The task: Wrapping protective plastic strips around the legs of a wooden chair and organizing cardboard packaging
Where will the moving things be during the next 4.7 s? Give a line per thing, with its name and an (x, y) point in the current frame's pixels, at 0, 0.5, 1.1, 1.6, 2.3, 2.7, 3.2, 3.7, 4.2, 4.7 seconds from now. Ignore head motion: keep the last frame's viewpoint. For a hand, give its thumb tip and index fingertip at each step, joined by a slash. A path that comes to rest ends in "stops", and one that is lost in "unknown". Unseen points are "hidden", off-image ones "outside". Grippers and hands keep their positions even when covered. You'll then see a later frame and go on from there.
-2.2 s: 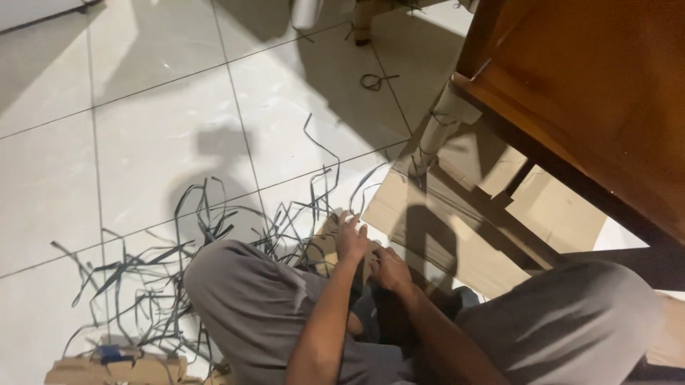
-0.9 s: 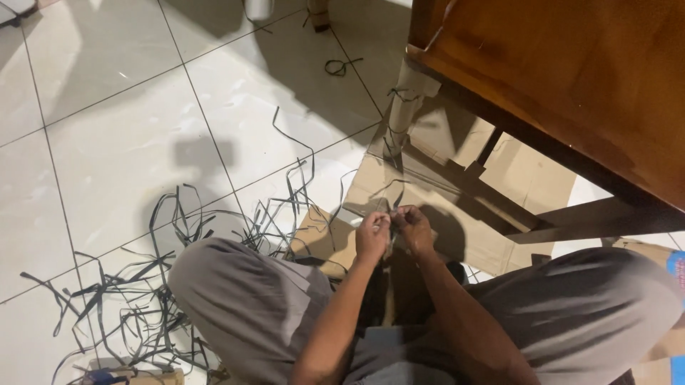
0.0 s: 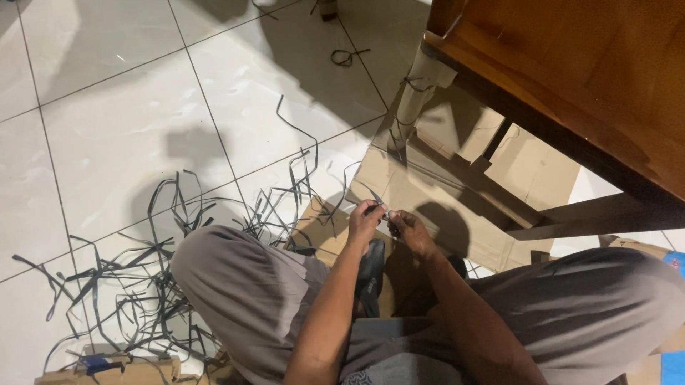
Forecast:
black plastic strip: (384, 212) (382, 212) (374, 214) (368, 213) (366, 217) (389, 214) (446, 220) (486, 222) (489, 221) (499, 220)
left hand: (385, 206)/(381, 206) (378, 203)/(375, 200) (364, 199)/(361, 195) (358, 195)/(355, 192) (353, 191)/(349, 186) (382, 193)/(378, 188) (446, 206)/(447, 194) (487, 208)/(503, 197) (488, 198)/(504, 187) (511, 215)/(492, 207)
right hand: (392, 214)/(389, 223) (389, 216)/(392, 227) (379, 230)/(382, 230) (377, 231)/(377, 232) (373, 242)/(375, 240) (386, 225)/(389, 220) (440, 227)/(438, 232) (480, 234)/(477, 236) (480, 234)/(476, 236) (503, 225)/(503, 224)

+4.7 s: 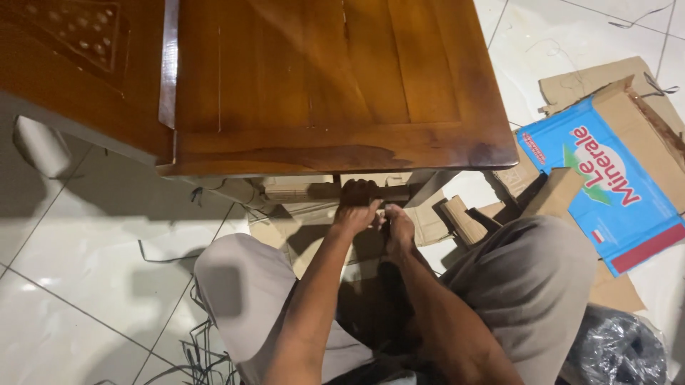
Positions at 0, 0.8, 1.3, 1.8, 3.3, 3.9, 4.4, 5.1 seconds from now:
black plastic strip: (381, 211) (382, 210) (382, 206) (382, 197) (385, 197) (381, 194) (383, 196) (386, 196)
left hand: (384, 202)/(371, 202) (379, 193)/(381, 186) (384, 189)/(383, 185) (381, 207)/(381, 203) (376, 214)/(382, 213) (377, 200)/(378, 206) (375, 195)/(382, 206) (382, 198)/(385, 194)

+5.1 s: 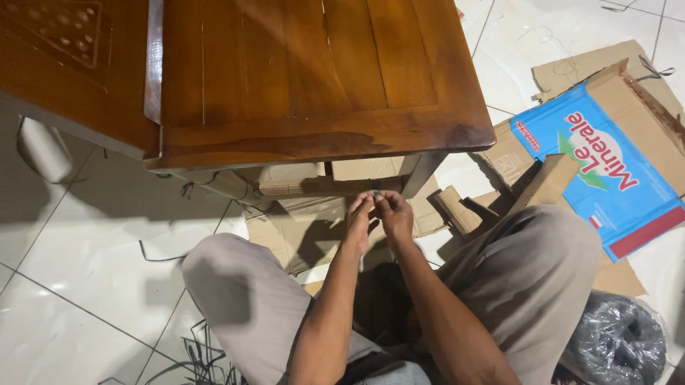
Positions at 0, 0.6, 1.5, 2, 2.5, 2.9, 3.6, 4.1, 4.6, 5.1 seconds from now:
black plastic strip: (376, 192) (371, 192) (378, 185) (378, 187) (375, 187) (377, 186) (379, 186) (378, 180) stops
left hand: (372, 195)/(375, 191) (370, 197)/(367, 197) (372, 171)/(371, 171) (370, 179)/(364, 176) (372, 171)/(368, 178) (374, 175)/(369, 167) (378, 186)/(377, 182) (374, 185)/(380, 173) (376, 189)/(370, 177) (376, 190)/(370, 187)
right hand: (375, 197)/(373, 197) (375, 197)/(371, 197) (379, 201)/(387, 200) (379, 201)/(383, 199) (379, 206)/(381, 203) (378, 198)/(376, 197) (381, 192)/(382, 185) (383, 190)/(382, 185) (386, 186)/(389, 189) (383, 192)/(388, 193)

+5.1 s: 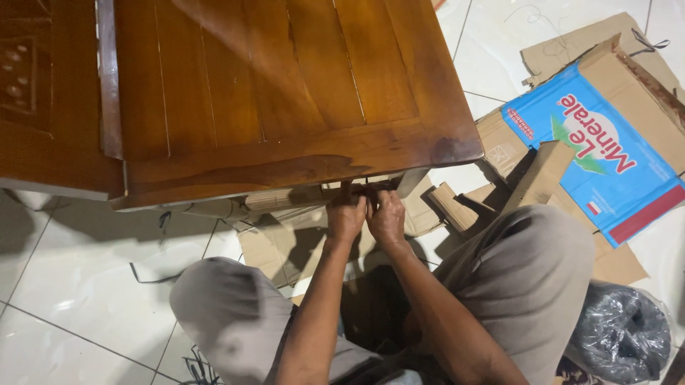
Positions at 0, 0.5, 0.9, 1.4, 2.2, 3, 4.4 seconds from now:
black plastic strip: (367, 188) (365, 188) (367, 186) (368, 189) (365, 194) (363, 196) (366, 209)
left hand: (363, 199)/(356, 195) (361, 202)/(357, 199) (364, 196)/(359, 190) (363, 199)/(358, 201) (358, 193)/(352, 190) (356, 182)/(354, 186) (339, 249)/(340, 246)
right hand: (370, 200)/(375, 201) (369, 201)/(370, 201) (371, 197)/(372, 201) (370, 195)/(369, 201) (368, 199)/(369, 203) (368, 202)/(369, 210) (345, 258)/(347, 258)

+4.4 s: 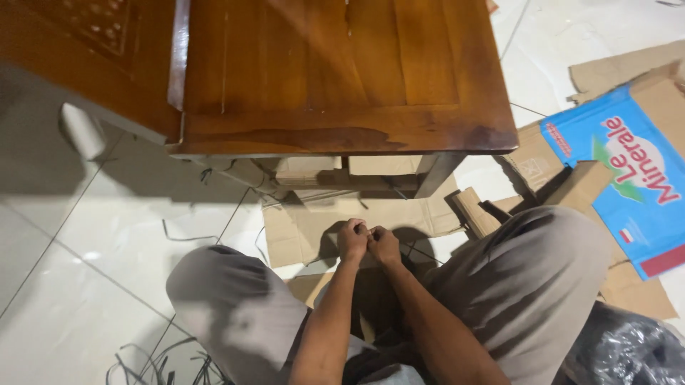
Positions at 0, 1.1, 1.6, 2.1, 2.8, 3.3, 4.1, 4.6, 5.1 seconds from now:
black plastic strip: hidden hidden (253, 301) (269, 288) (309, 265) (358, 254) (378, 207) (402, 199) (402, 181)
left hand: (364, 226)/(365, 224) (302, 302)/(305, 299) (292, 295)/(285, 288) (282, 276)/(279, 265) (316, 272)/(310, 268) (354, 271)/(354, 267) (350, 179)/(354, 170) (369, 186)/(361, 169) (384, 174)/(378, 163)
right hand: (368, 235)/(370, 236) (318, 306)/(318, 302) (305, 306)/(308, 301) (304, 283)/(303, 283) (308, 246)/(309, 244) (368, 213)/(358, 215) (384, 213)/(383, 214) (406, 209)/(405, 209) (404, 195)/(401, 194)

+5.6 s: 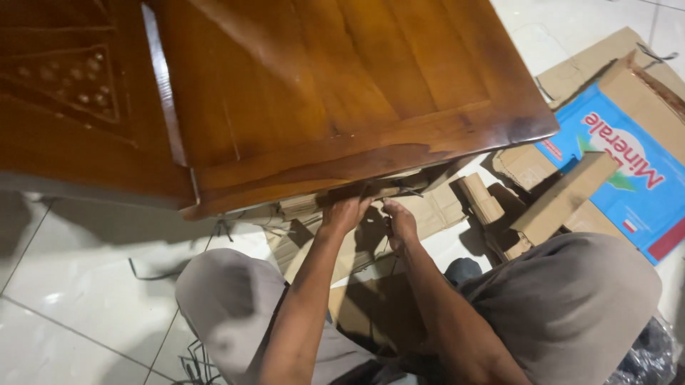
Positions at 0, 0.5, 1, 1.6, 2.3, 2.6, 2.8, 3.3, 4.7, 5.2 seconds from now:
black plastic strip: (379, 207) (371, 211) (367, 209) (366, 210) (366, 218) (361, 210) (360, 210) (360, 213) (358, 208) (360, 204)
left hand: (369, 200)/(360, 204) (370, 204)/(363, 215) (360, 202)/(359, 208) (363, 207)/(363, 208) (361, 215)/(362, 212) (358, 221)/(360, 214) (360, 220)/(359, 214) (353, 219)/(358, 219) (351, 201)/(350, 202) (356, 213)/(357, 204)
right hand: (387, 205)/(385, 201) (371, 205)/(374, 204) (370, 206)/(371, 207) (371, 211)/(370, 217) (372, 219)/(373, 220) (359, 207)/(365, 208) (362, 206)/(363, 208) (365, 208)/(366, 214) (360, 206)/(364, 206) (358, 204)/(359, 207)

